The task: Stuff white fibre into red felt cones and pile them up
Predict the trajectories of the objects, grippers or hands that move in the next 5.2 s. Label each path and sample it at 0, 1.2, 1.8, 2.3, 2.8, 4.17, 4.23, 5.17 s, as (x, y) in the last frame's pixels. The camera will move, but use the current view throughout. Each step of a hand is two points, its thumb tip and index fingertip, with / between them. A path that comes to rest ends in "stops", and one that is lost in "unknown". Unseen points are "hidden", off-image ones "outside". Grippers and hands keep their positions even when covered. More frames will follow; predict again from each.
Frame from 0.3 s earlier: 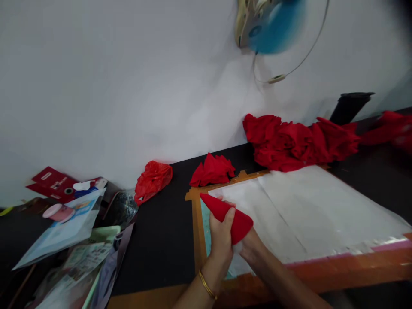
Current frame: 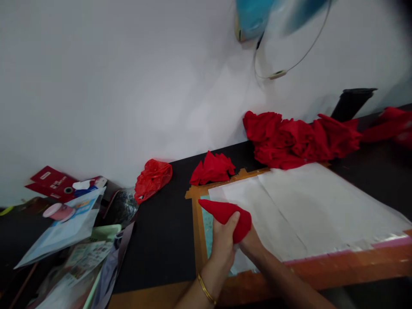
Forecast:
red felt cone: (229, 216) (231, 215) (229, 221) (236, 224) (228, 222) (225, 218) stops
left hand: (235, 210)/(231, 206) (225, 207)/(225, 202) (217, 200)/(224, 199) (233, 208)/(234, 206) (220, 203)/(225, 207) (216, 203)/(229, 203) (217, 203)/(230, 203) (217, 205)/(223, 205)
right hand: (227, 217)/(225, 210) (239, 222)/(230, 213) (231, 227)/(224, 218) unknown

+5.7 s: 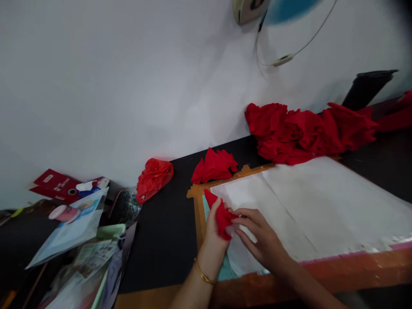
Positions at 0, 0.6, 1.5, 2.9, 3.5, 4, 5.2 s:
red felt cone: (221, 215) (231, 222) (236, 221) (242, 217) (243, 207) (245, 208) (242, 217)
white fibre wad: hidden (238, 235) hidden (247, 225) (245, 215) (249, 216) hidden
right hand: (241, 228)/(233, 223) (247, 225)/(241, 221) (245, 218)/(246, 224) (254, 216)/(246, 205) (256, 208)/(250, 202) (258, 207)/(253, 203) (262, 217)/(254, 223)

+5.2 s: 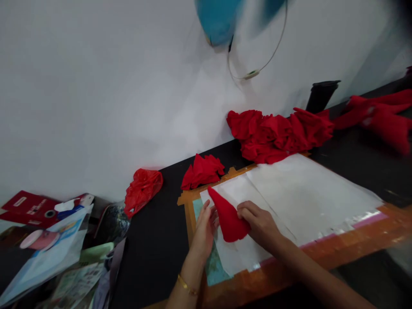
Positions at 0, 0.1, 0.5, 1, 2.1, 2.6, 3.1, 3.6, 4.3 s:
red felt cone: (229, 218) (228, 225) (236, 227) (223, 218) (221, 205) (221, 215) (225, 216) (234, 220) (234, 220)
left hand: (211, 208)/(214, 201) (218, 202)/(220, 199) (226, 206)/(228, 208) (212, 203)/(218, 205) (209, 202)/(217, 200) (215, 202)/(226, 202) (231, 212)/(226, 206) (237, 221)/(236, 215) (235, 217)/(235, 217)
right hand: (247, 216)/(240, 222) (240, 217)/(231, 217) (244, 214)/(236, 214) (245, 216)/(240, 215) (232, 221)/(220, 211) (237, 220)/(233, 213) (240, 222)/(234, 219) (233, 213)/(232, 209) (237, 209)/(237, 210)

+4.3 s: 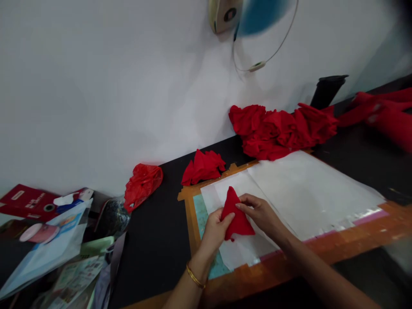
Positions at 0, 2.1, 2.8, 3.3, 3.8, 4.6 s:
red felt cone: hidden hidden hidden hidden (201, 169) (232, 210)
left hand: (236, 212)/(235, 212) (254, 182)/(257, 173) (271, 187)/(272, 191) (196, 177)/(198, 166) (212, 180)/(217, 177) (240, 223)/(241, 216)
right hand: (238, 204)/(238, 206) (313, 186)/(313, 174) (290, 195)/(292, 198) unknown

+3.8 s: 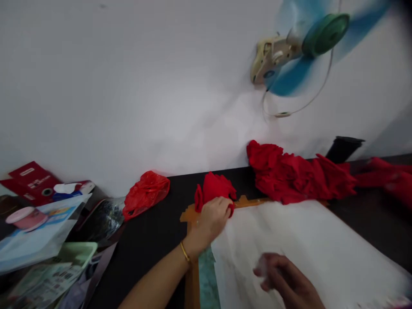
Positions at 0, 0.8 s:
red felt cone: (218, 194) (244, 250)
left hand: (227, 208)/(232, 207) (256, 270)/(258, 261)
right hand: (267, 265)/(263, 268) (247, 264)/(242, 267)

